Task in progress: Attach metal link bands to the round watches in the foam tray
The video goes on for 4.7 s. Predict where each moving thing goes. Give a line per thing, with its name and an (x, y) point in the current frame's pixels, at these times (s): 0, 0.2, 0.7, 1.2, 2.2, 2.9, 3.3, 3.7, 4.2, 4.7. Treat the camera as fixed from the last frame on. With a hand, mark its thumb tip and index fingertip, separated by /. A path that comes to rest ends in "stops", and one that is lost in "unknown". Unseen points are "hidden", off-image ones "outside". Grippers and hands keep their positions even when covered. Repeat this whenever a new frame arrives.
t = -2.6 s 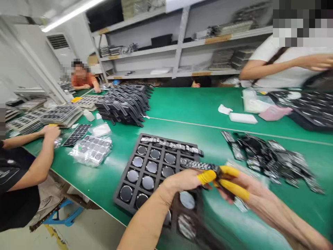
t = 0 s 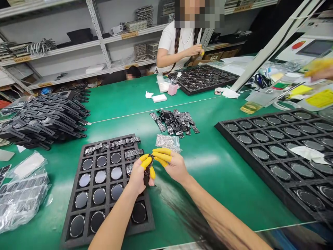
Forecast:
black metal link band: (148, 171) (148, 173) (165, 165) (164, 166) (157, 172) (159, 174) (146, 167) (136, 155) stops
round black watch: (116, 158) (116, 158) (117, 157) (115, 158) (151, 158) (146, 159) (137, 156) (128, 150) (126, 151) (130, 151)
left hand: (152, 157)/(152, 160) (152, 160)/(154, 166) (117, 156)/(118, 155) (116, 154)/(115, 154) (144, 162)/(155, 151) (150, 159)/(150, 154) (148, 156)/(140, 152) (138, 148)/(136, 148) (137, 151)/(132, 151) (141, 151)/(138, 149)
right hand: (156, 158)/(152, 158) (156, 160)/(151, 150) (170, 151)/(165, 153) (164, 150)/(161, 154) (154, 158)/(154, 165) (155, 157)/(153, 160) (150, 160)/(153, 158) (164, 155)/(166, 154) (167, 156)/(169, 160) (167, 154)/(169, 157)

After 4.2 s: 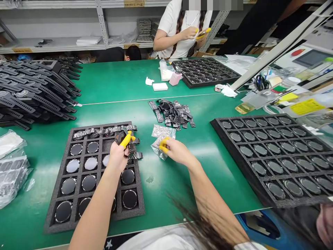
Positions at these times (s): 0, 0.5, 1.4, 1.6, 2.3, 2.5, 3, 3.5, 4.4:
black metal link band: (132, 144) (136, 144) (146, 140) (147, 141) (159, 142) (161, 147) (149, 156) (156, 152) (149, 159)
round black watch: (122, 138) (127, 139) (140, 147) (141, 147) (146, 152) (146, 153) (141, 147) (149, 149) (144, 157)
left hand: (134, 140)/(128, 139) (139, 139)/(135, 137) (139, 150)/(143, 137) (139, 151)/(144, 137) (151, 157)/(153, 144) (157, 160)/(156, 149) (144, 148)/(146, 138) (137, 153)/(153, 141) (152, 156)/(156, 147)
right hand: (162, 146)/(163, 150) (162, 144)/(163, 148) (161, 141)/(165, 143) (161, 140)/(163, 142) (156, 147)/(160, 147) (155, 151)/(153, 143) (160, 145)/(153, 149) (146, 155)/(150, 161) (152, 153)/(151, 157)

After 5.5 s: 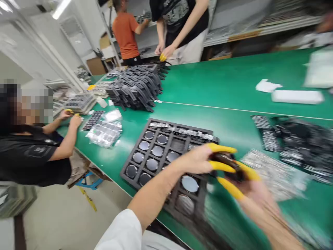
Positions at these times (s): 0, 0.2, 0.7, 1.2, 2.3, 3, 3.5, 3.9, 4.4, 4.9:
black metal link band: (237, 174) (214, 160) (180, 142) hidden (179, 139) stops
round black watch: (224, 162) (199, 152) (177, 143) hidden (177, 140) stops
black metal link band: hidden hidden hidden hidden (195, 157) (216, 174) (227, 175) (228, 176) (232, 174) (229, 175)
left hand: (229, 170)/(235, 153) (196, 150)/(207, 150) (170, 142)/(175, 140) (184, 138)/(191, 133) (210, 142)/(219, 150) (233, 156)/(231, 168) (244, 162)/(236, 170) (248, 165)/(231, 173) (256, 169)/(232, 170) (255, 168)/(230, 168)
right hand: (219, 176)/(223, 164) (214, 163)/(209, 155) (190, 151)/(186, 143) (270, 138)/(269, 138) (238, 163)/(229, 161) (251, 168)/(245, 165) unknown

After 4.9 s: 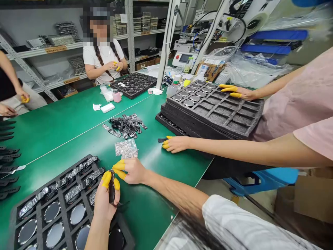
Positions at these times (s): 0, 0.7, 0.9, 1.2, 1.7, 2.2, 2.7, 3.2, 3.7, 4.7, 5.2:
black metal link band: (112, 187) (112, 190) (112, 191) (122, 189) (125, 181) (124, 182) (122, 184) (123, 185) (125, 191) (121, 174) (103, 184)
round black watch: (78, 214) (78, 214) (78, 214) (78, 214) (80, 215) (75, 195) (111, 174) (113, 176) (112, 182) (114, 181) (92, 181)
left hand: (113, 172)/(113, 179) (111, 173)/(115, 179) (112, 174)/(119, 180) (115, 187)/(120, 177) (81, 221)/(80, 220) (82, 193)/(79, 192) (114, 178)/(116, 167) (109, 181)/(116, 166) (115, 178)/(118, 169) (119, 180)/(113, 175) (101, 174)/(102, 174)
right hand: (116, 170)/(113, 171) (118, 173)/(110, 172) (117, 176)/(110, 173) (123, 169)/(122, 169) (120, 165)/(120, 170) (117, 167)/(119, 171) (112, 178)/(116, 183) (111, 179)/(117, 183) (113, 175)/(117, 180) (115, 168)/(119, 167) (130, 163)/(131, 164)

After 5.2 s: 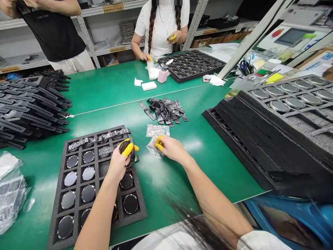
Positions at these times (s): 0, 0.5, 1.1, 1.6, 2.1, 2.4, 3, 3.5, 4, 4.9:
black metal link band: (133, 154) (131, 155) (142, 146) (145, 161) (145, 164) (145, 162) (146, 157) (145, 157) (147, 155) (148, 162)
round black watch: (125, 147) (124, 148) (136, 154) (138, 156) (139, 154) (137, 154) (140, 155) (141, 154) (141, 151) (139, 158)
left hand: (135, 144)/(132, 145) (135, 145)/(134, 142) (137, 156)/(141, 142) (147, 156)/(148, 152) (144, 154)/(143, 146) (139, 153)/(141, 144) (131, 157)/(144, 146) (130, 159)/(144, 147) (137, 157)/(145, 144) (135, 151)/(138, 146)
right hand: (157, 146)/(158, 147) (157, 144)/(159, 145) (147, 148)/(151, 145) (151, 149)/(150, 148) (148, 148)/(145, 153) (149, 147)/(147, 153) (141, 160)/(142, 163) (141, 159)/(142, 162) (145, 151)/(145, 157) (145, 154)/(144, 160)

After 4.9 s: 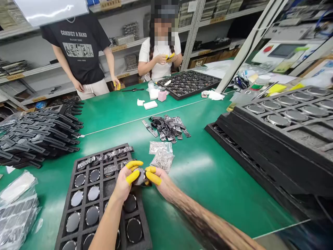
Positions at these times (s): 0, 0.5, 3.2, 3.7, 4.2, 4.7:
black metal link band: (147, 181) (139, 178) (111, 186) stops
round black watch: (138, 176) (129, 179) (110, 189) stops
black metal link band: hidden hidden (140, 185) (143, 189) (147, 169) (148, 169)
left hand: (137, 169)/(141, 164) (126, 184)/(131, 170) (138, 172)/(146, 171) (144, 171)/(146, 173) (147, 170)/(148, 166) (149, 171)/(150, 167)
right hand: (146, 173)/(146, 179) (136, 178)/(134, 173) (162, 167)/(162, 168) (156, 162)/(164, 163) (150, 167)/(151, 165) (152, 167)/(151, 164)

